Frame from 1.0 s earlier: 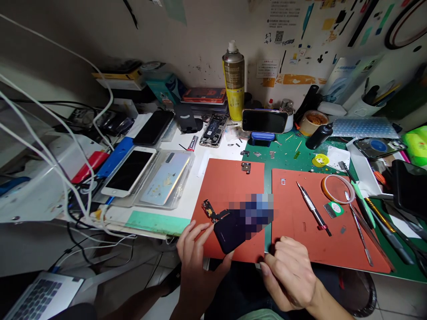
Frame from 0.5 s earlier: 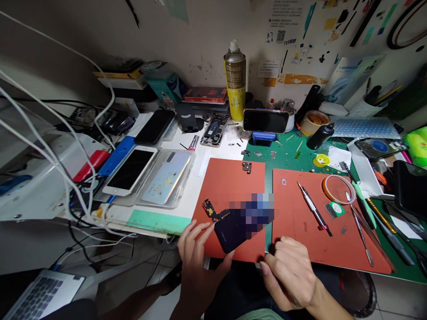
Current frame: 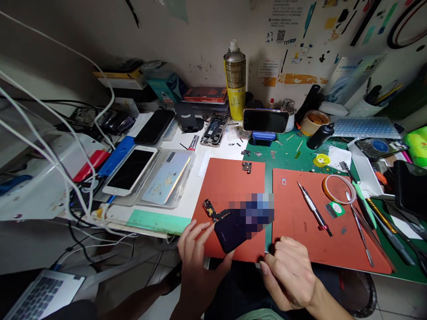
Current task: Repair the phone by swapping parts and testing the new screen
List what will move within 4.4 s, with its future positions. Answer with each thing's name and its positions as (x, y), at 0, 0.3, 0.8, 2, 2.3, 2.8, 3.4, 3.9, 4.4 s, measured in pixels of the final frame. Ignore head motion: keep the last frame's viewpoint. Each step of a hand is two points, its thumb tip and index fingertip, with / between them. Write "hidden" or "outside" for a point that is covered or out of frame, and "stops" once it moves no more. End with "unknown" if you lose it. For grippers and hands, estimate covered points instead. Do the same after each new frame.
left hand: (226, 243)/(215, 227) (226, 243)/(215, 227) (226, 243)/(215, 228) (225, 246)/(212, 228) (223, 254)/(217, 238) (222, 252)/(208, 235) (221, 252)/(209, 234) (220, 249)/(208, 233) (223, 248)/(210, 231)
right hand: (264, 263)/(260, 270) (265, 263)/(260, 269) (265, 264)/(259, 269) (264, 250)/(255, 248) (264, 243)/(256, 240) (250, 267)/(237, 267) (224, 279)/(218, 270) (259, 257)/(250, 259) (246, 277)/(232, 269)

